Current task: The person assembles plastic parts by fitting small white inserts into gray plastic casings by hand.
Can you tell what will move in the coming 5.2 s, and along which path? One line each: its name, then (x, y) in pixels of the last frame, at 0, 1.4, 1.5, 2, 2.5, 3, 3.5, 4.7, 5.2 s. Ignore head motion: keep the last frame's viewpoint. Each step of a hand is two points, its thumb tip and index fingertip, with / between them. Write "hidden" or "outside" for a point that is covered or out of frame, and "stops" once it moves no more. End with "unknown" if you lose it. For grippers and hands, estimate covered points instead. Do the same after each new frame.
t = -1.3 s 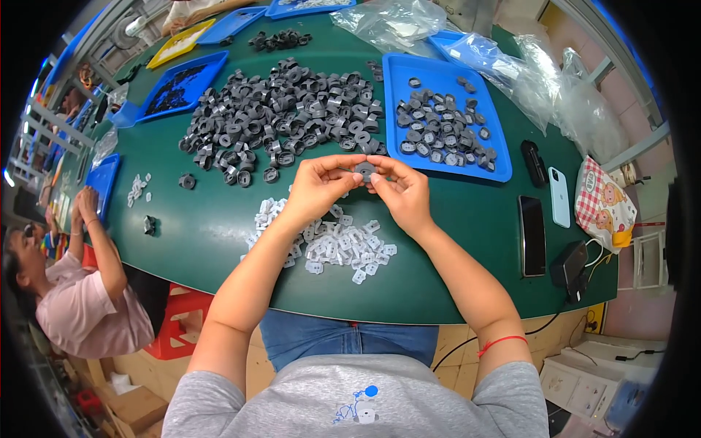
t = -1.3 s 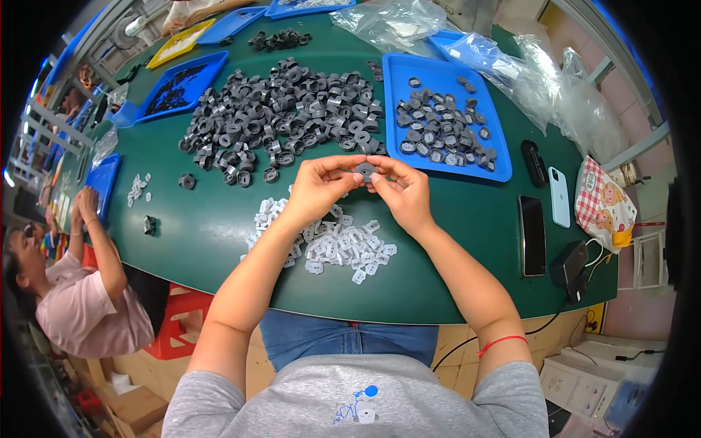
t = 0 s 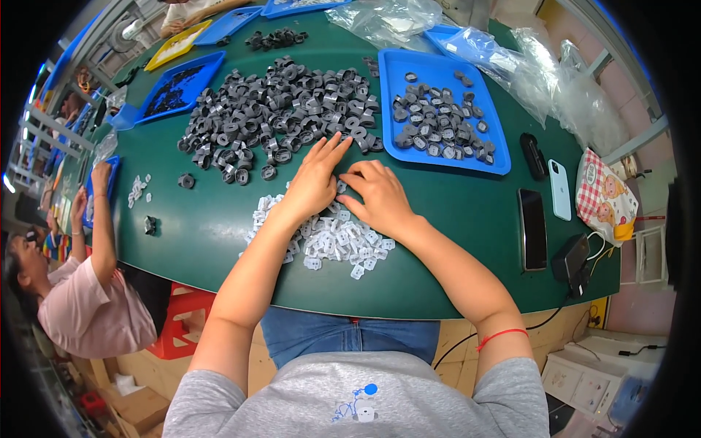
gray plastic casing: hidden (345, 166) (343, 167) (347, 167) (347, 167) (356, 168) (354, 168) (361, 172) (358, 173)
left hand: (327, 174)/(349, 140) (355, 174)/(351, 157) (354, 175)/(347, 160) (352, 169)/(357, 159) (340, 163)/(351, 153) (349, 172)/(353, 155) (352, 173)/(353, 157) (358, 178)/(360, 164) (356, 177)/(354, 165)
right hand: (347, 196)/(348, 185) (364, 175)/(364, 156) (364, 174)/(363, 159) (367, 176)/(366, 172) (372, 168)/(370, 157) (367, 170)/(364, 169) (363, 175)/(362, 171) stops

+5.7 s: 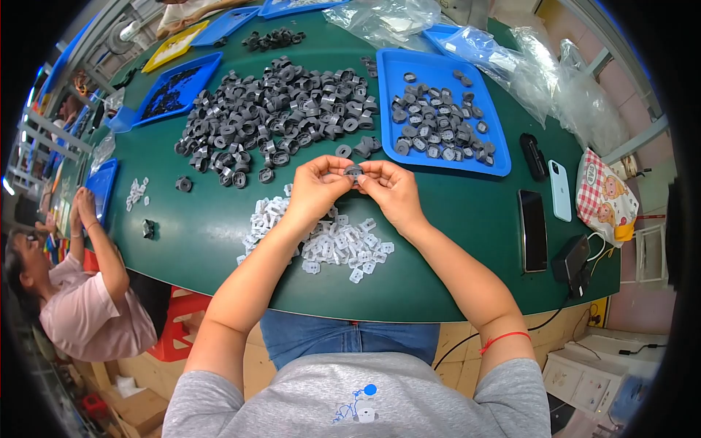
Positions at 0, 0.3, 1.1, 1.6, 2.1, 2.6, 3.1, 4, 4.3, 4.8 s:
gray plastic casing: (354, 172) (360, 177) (366, 170) (383, 148) hidden hidden hidden hidden hidden hidden
gray plastic casing: (344, 151) (344, 151) (344, 151) (344, 151) (336, 173) (341, 173) (339, 178) (351, 167) (348, 164) (353, 171)
small white plastic insert: hidden hidden hidden hidden hidden (357, 188) (366, 173) (365, 169) (373, 161) (363, 170)
left hand: (349, 180)/(349, 167) (349, 183)/(350, 173) (342, 176)/(352, 153) (332, 179)/(347, 148) (336, 180)/(336, 170) (346, 175)/(344, 169) (342, 178)/(348, 169) (347, 177)/(355, 155) (344, 173)/(348, 150) (351, 181)/(355, 159)
right hand: (362, 178)/(356, 172) (374, 178)/(373, 167) (373, 173)/(366, 162) (386, 153)/(386, 140) (375, 210)/(373, 202) (367, 192)/(370, 189) (369, 170)/(363, 165) (371, 177)/(368, 167) (377, 166)/(376, 152) (371, 170)/(371, 167)

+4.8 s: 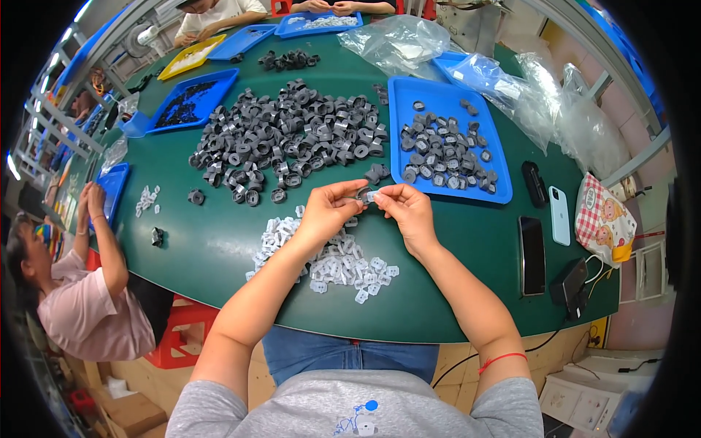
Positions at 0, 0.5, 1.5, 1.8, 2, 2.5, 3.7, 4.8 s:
left hand: (359, 205)/(364, 184) (361, 209)/(370, 189) (364, 207)/(370, 191) (366, 203)/(370, 187) (365, 198)/(367, 186) (368, 206)/(370, 186) (356, 198)/(368, 180) (355, 208)/(359, 170)
right hand: (379, 196)/(380, 193) (375, 200)/(379, 205) (373, 200)/(374, 198) (375, 202)/(374, 196) (382, 203)/(377, 197) (381, 200)/(375, 187) (361, 229)/(360, 220) (375, 188)/(372, 191)

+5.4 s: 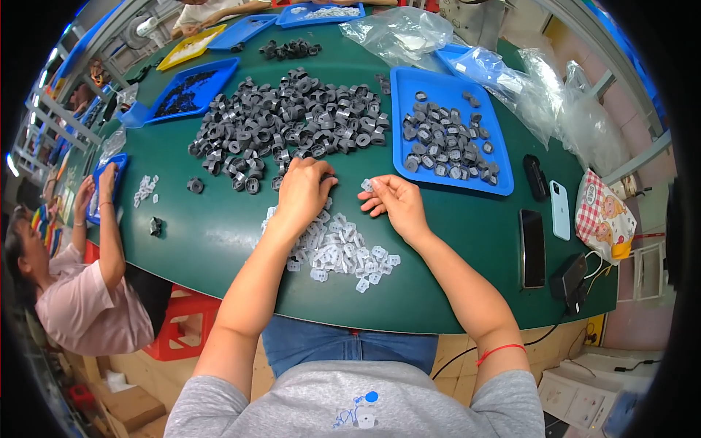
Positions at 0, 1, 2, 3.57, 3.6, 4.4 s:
gray plastic casing: hidden (331, 160) (362, 186) (370, 181) (369, 182) (364, 185)
left hand: (333, 186)/(326, 172) (337, 169)/(332, 151) (354, 175)/(366, 173) (364, 187)/(366, 174) (365, 187)/(367, 174) (363, 197)/(368, 172)
right hand: (376, 182)/(369, 186) (373, 184)/(366, 184) (377, 188)/(378, 175) (383, 184)/(382, 177) (382, 184)/(381, 177) (379, 191)/(376, 183)

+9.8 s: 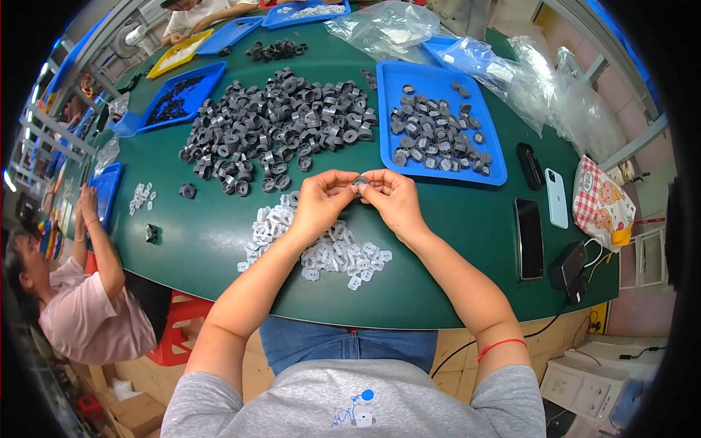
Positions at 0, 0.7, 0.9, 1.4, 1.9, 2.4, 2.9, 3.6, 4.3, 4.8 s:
gray plastic casing: (305, 163) (305, 163) (305, 163) (305, 163) (305, 163) (305, 163) (305, 163) (305, 163) (330, 178) (330, 169)
left hand: (355, 189)/(356, 180) (354, 192)/(356, 179) (351, 189)/(352, 175) (351, 187)/(351, 177) (354, 187)/(354, 171) (363, 197)/(366, 181) (353, 185)/(355, 185) (353, 186)/(356, 187) (325, 187)/(326, 178) (336, 178)/(332, 161)
right hand: (361, 186)/(361, 181) (361, 185)/(359, 180) (361, 185)/(357, 179) (360, 186)/(357, 179) (369, 177)/(365, 169) (367, 186)/(355, 181) (369, 190)/(351, 174) (368, 191)/(350, 173) (338, 219)/(331, 206) (356, 186)/(348, 190)

